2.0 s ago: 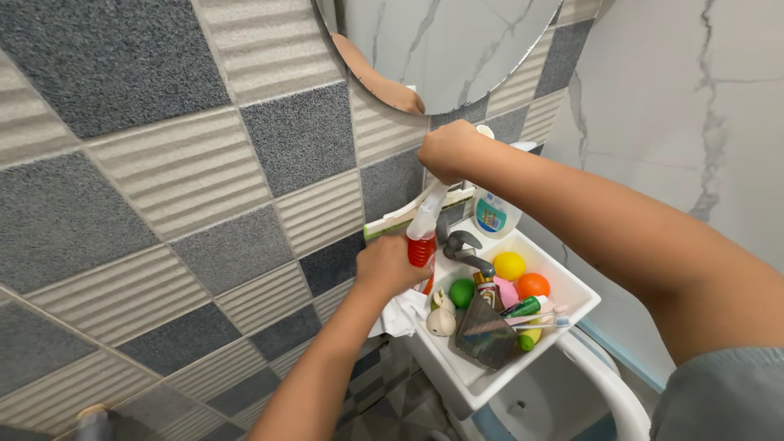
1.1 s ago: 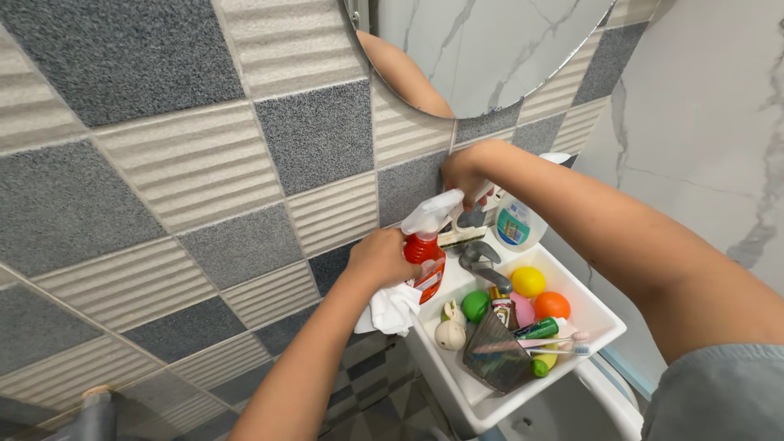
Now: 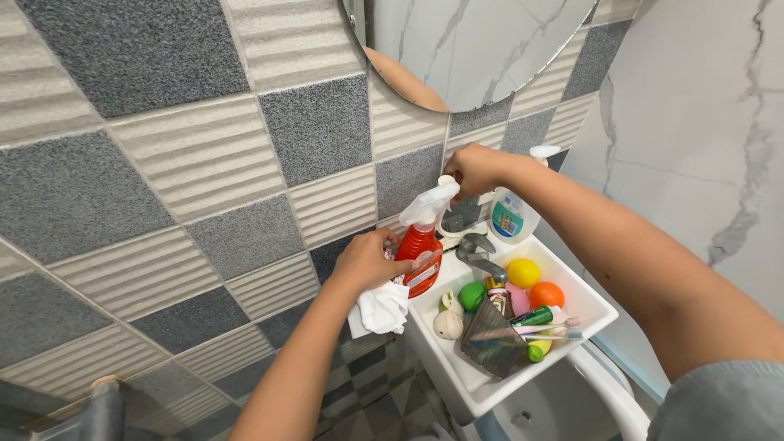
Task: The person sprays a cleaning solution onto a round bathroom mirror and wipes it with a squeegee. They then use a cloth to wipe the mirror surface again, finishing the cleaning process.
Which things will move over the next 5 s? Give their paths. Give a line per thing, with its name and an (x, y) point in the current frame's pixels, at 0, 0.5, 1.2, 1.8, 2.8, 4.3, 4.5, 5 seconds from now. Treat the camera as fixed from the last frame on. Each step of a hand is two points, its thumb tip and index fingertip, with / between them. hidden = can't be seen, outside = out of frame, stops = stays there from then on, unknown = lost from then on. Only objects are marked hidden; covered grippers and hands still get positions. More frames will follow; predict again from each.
red spray bottle: (420, 245) (419, 197) stops
crumpled white tissue: (380, 309) (365, 317) (324, 317) (312, 305) (338, 323) (325, 84) (327, 83) (333, 81)
pink checkered cloth: (391, 255) (374, 266) (338, 267) (344, 272) (382, 257) outside outside outside
left hand: (414, 271)/(393, 242) (397, 261)/(378, 249) (311, 225)/(326, 227) (313, 229)/(324, 221) (355, 246)/(352, 232) outside stops
right hand: (458, 204)/(448, 189) (485, 196)/(484, 181) (340, 296)/(326, 231) (351, 280)/(342, 244) (386, 247)/(378, 196) outside (431, 11)/outside outside

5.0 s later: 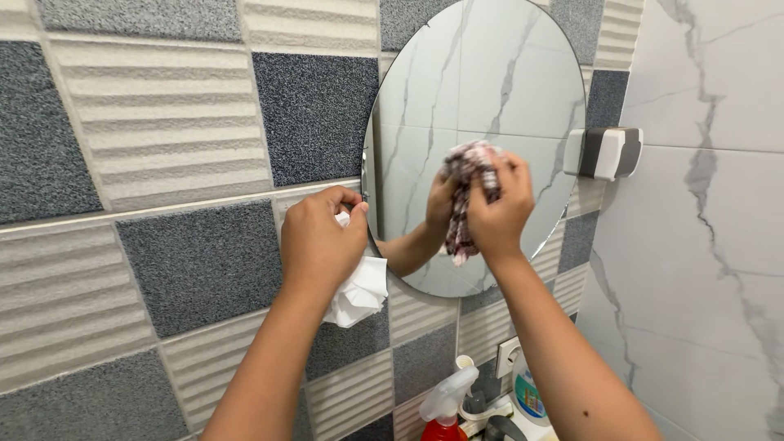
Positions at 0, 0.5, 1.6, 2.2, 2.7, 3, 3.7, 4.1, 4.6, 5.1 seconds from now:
pink checkered cloth: (474, 189) (447, 169) (403, 156) (409, 166) (386, 185) (381, 188) (408, 117) (405, 96) (451, 83) (569, 112)
right hand: (473, 180)/(481, 155) (451, 166)/(444, 143) (415, 175)/(396, 150) (408, 182)/(396, 156) (391, 195)/(383, 167) (382, 204)/(368, 182) (398, 123)/(401, 95) (395, 123)/(408, 73) (442, 106)/(452, 54) (558, 102)/(583, 77)

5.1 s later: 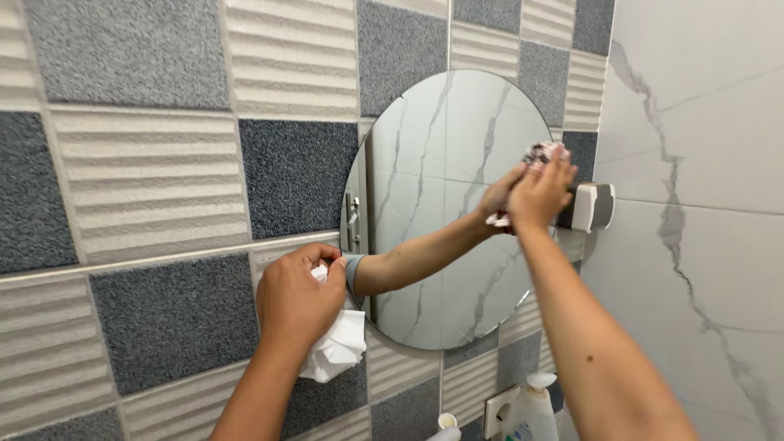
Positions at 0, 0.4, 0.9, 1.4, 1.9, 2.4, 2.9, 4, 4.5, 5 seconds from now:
pink checkered cloth: (541, 169) (402, 229) (378, 277) (381, 246) (409, 219) (432, 201) (510, 281) (491, 319) (518, 291) (468, 291)
right hand: (530, 161)/(552, 139) (405, 249)/(390, 222) (393, 298)/(375, 271) (388, 278)/(376, 247) (410, 249)/(410, 214) (429, 225)/(436, 192) (499, 289)/(521, 269) (486, 338)/(502, 308) (511, 309)/(523, 279) (473, 288)/(469, 267)

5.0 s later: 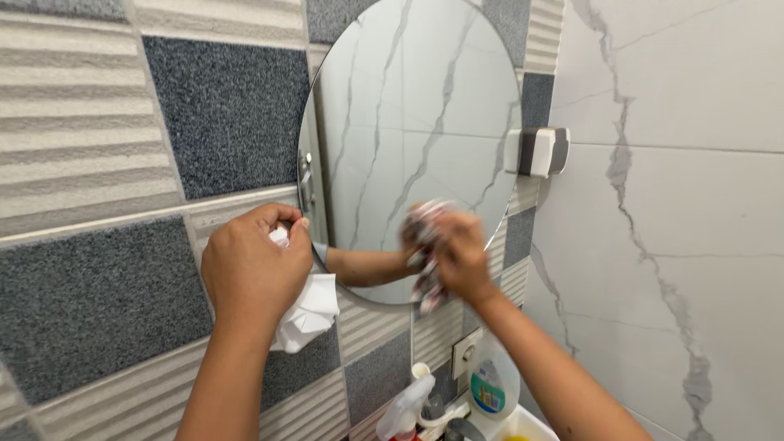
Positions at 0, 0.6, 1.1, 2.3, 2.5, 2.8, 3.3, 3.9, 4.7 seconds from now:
pink checkered cloth: (434, 243) (488, 184) (456, 147) (479, 63) (399, 63) (355, 132) (364, 129) (391, 205) (345, 210)
right hand: (438, 238)/(434, 217) (495, 168)/(503, 150) (470, 129)/(469, 104) (484, 54)/(498, 21) (396, 88)/(402, 41) (347, 175)/(334, 129) (362, 161)/(352, 117) (389, 236)/(377, 210) (352, 235)/(327, 219)

